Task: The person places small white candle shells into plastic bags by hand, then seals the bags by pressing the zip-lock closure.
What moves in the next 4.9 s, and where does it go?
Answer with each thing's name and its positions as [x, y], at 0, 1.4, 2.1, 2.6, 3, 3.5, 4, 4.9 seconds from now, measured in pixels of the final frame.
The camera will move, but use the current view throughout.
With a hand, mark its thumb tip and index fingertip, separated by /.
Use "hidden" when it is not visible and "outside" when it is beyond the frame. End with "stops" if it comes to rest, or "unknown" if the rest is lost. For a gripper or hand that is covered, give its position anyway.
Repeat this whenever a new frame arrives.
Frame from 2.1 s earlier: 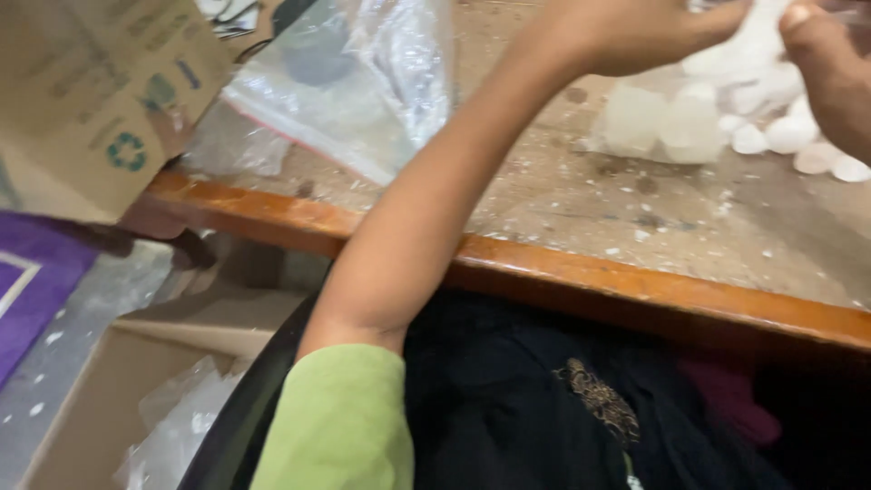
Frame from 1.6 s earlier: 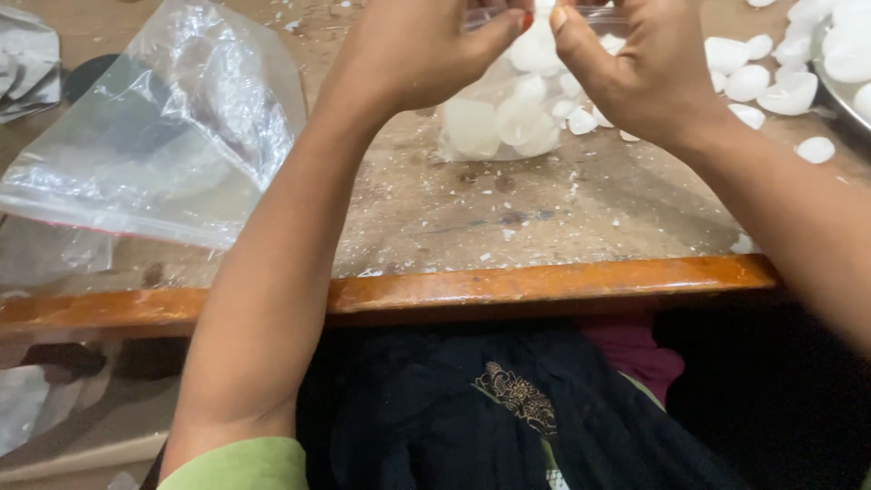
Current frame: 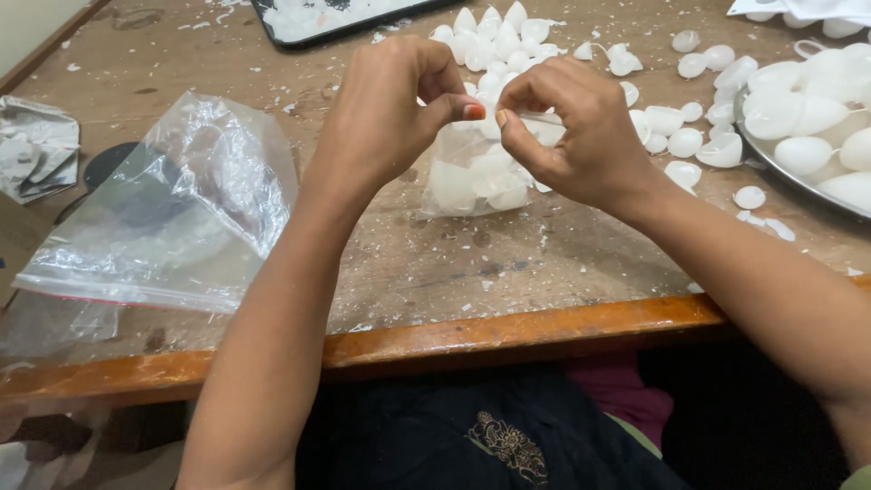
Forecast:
small zip bag filled with white shells: [479, 166] [502, 172] [513, 181] [510, 185] [501, 179] stops
left hand: [475, 104]/[454, 100] [494, 122]/[458, 115] [484, 121]/[467, 116] [488, 132]/[471, 127] [480, 132]/[459, 127] [480, 137]/[461, 131] [487, 140]/[458, 137] [482, 138]/[457, 140]

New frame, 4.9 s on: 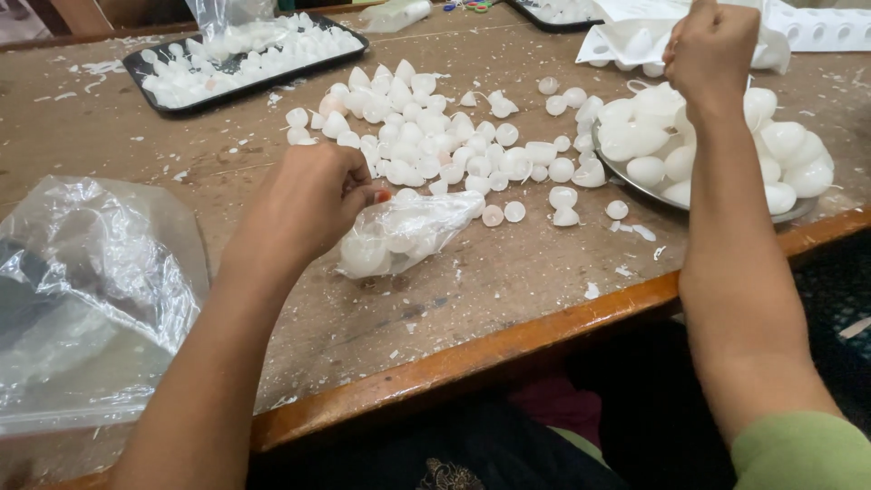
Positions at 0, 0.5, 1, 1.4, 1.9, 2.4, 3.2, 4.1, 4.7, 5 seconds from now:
small zip bag filled with white shells: [404, 231] [408, 234] [403, 224] [397, 226] [396, 211] [417, 239] [401, 188] [388, 226] [409, 242] [357, 180]
left hand: [385, 196]/[363, 200] [392, 198]/[366, 193] [388, 176]/[375, 177] [383, 175]/[366, 166] [383, 147]/[351, 158] [421, 187]/[402, 182] [386, 148]/[371, 153] [383, 126]/[366, 87] [456, 229]/[420, 205] [364, 105]/[336, 84]
right hand: [697, 2]/[670, 52] [646, 70]/[652, 86] [549, 72]/[553, 68] [426, 195]/[430, 174] [433, 176]/[443, 171] [430, 182]/[440, 174] [433, 178]/[451, 119] [414, 254]/[409, 162] [429, 249]/[420, 175] [421, 209]/[430, 143]

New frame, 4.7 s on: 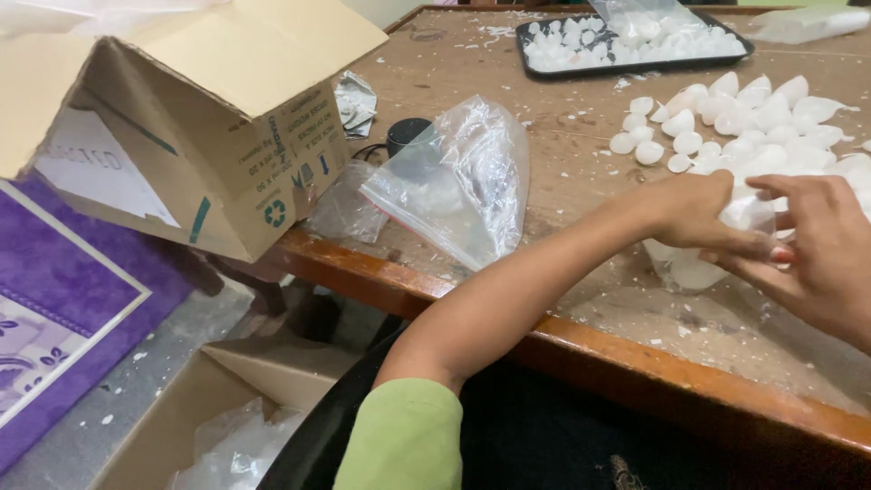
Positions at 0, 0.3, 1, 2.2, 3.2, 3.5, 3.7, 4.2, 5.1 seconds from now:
small zip bag filled with white shells: [701, 248] [697, 163] [341, 205] [341, 190] stops
large clear zip bag with red strip: [456, 184] [456, 184] [456, 184] [456, 184] [429, 228] [468, 220] [452, 197] [437, 179] [404, 182]
small clear zip bag: hidden hidden hidden [393, 209] [665, 220] [656, 230] [652, 227] [649, 238] [642, 246]
crumpled empty clear zip bag: hidden hidden hidden hidden [519, 138] [519, 138] [519, 138] [519, 138] [584, 125]
left hand: [771, 257]/[722, 219] [759, 91]/[725, 68] [343, 144]/[353, 122] [419, 259]/[424, 284] [465, 258]/[419, 162] [458, 241]/[464, 188] [442, 209]/[443, 173] [406, 189]/[404, 191] [515, 157]/[512, 112]
right hand: [723, 263]/[759, 184] [739, 219]/[796, 154] [701, 225]/[735, 164] [692, 241]/[711, 188] [699, 252]/[710, 209] [696, 261]/[697, 220] [697, 262]/[694, 219] [690, 263]/[685, 228] [685, 269]/[682, 235]

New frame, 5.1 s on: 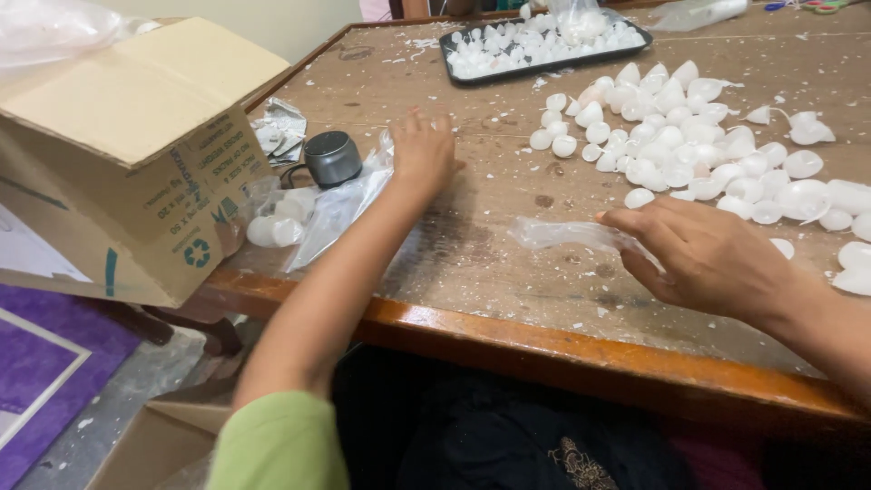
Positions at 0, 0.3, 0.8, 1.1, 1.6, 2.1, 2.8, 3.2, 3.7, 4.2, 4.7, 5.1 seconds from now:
small clear zip bag: [574, 235] [575, 251] [470, 245] stops
crumpled empty clear zip bag: [490, 126] [507, 121] [568, 148] [592, 158] [607, 161] [598, 165] [528, 101] [265, 208] [252, 212] [250, 224] [260, 224] [265, 216]
left hand: [456, 159]/[447, 115] [477, 101]/[481, 98] [567, 89]/[569, 109] [571, 96]/[571, 118] [590, 162]/[591, 152] [552, 136]/[585, 125] [506, 111]/[531, 70] [257, 205]/[277, 151] [220, 232]/[261, 185] [235, 248]/[256, 193] [210, 263]/[271, 197] [268, 254]/[246, 231]
right hand: [621, 252]/[611, 220] [610, 268]/[598, 237] [656, 259]/[617, 208] [623, 160]/[622, 142] [650, 135]/[663, 118] [633, 167]/[638, 155] [528, 311]/[490, 274] [526, 305]/[493, 267] [531, 301]/[497, 266] [536, 300]/[501, 265] [533, 302]/[499, 266] [528, 304]/[494, 269]

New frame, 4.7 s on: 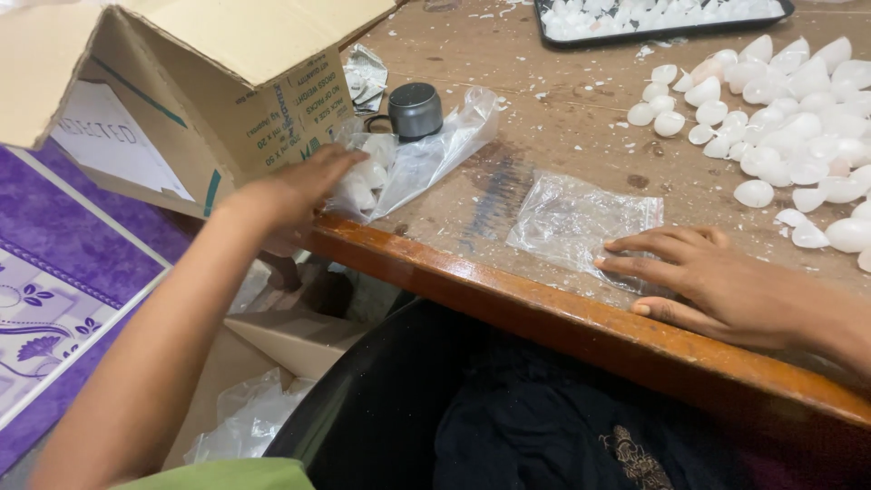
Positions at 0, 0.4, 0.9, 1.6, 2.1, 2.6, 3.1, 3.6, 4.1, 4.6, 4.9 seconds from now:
small clear zip bag: [585, 229] [585, 229] [585, 229] [624, 221] [640, 217] [645, 220] [661, 217] [669, 209] [693, 204] [692, 230] [685, 219]
left hand: [300, 216]/[364, 156] [355, 214]/[336, 188] [613, 213]/[574, 197] [702, 231]/[637, 218] [712, 193]/[671, 212] [710, 201]/[678, 217] [718, 203]/[697, 169] [737, 183]/[707, 150] [697, 169]/[717, 172] [736, 188]/[751, 172] [721, 171]/[738, 145]
right hand: [638, 305]/[597, 260] [633, 306]/[592, 262] [635, 302]/[605, 262] [824, 190]/[824, 178] [859, 151]/[861, 145] [760, 180]/[767, 147] [774, 163]/[787, 201] [732, 158]/[746, 204] [752, 181]/[779, 161] [747, 159]/[721, 187] [755, 158]/[718, 166]

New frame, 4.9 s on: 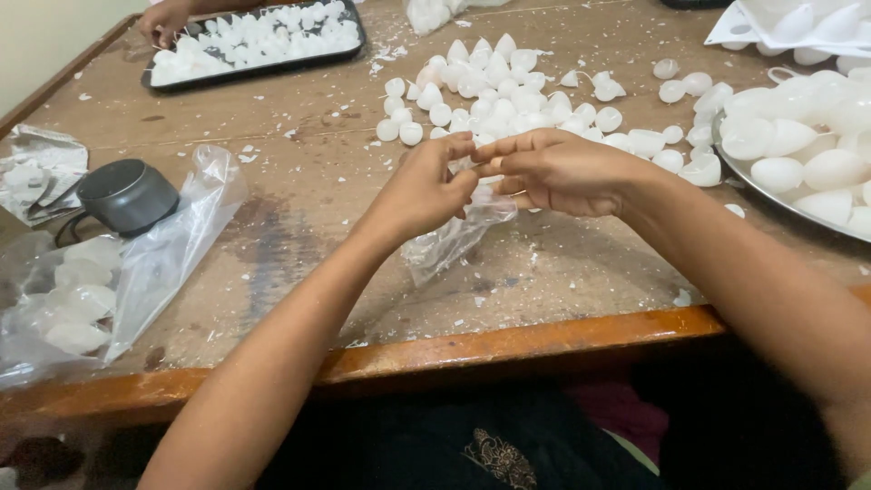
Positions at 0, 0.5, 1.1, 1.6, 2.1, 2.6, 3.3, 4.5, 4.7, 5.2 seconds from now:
small clear zip bag: [456, 234] [403, 183] [425, 210] [437, 205] [430, 219] [450, 211] [458, 222] [436, 227] [430, 217] [436, 218]
left hand: [472, 176]/[478, 148] [406, 136]/[421, 104] [443, 179]/[452, 134] [447, 187]/[480, 141] [444, 177]/[480, 140] [452, 188]/[471, 165] [466, 189]/[478, 160] [441, 158]/[458, 124] [432, 155]/[449, 122] [451, 171]/[476, 139]
right hand: [491, 159]/[471, 169] [587, 72]/[588, 60] [527, 170]/[525, 133] [540, 145]/[532, 131] [486, 199]/[475, 192] [622, 58]/[621, 45] [585, 88]/[576, 62] [490, 148]/[474, 135] [566, 145]/[563, 129] [607, 208]/[596, 164]

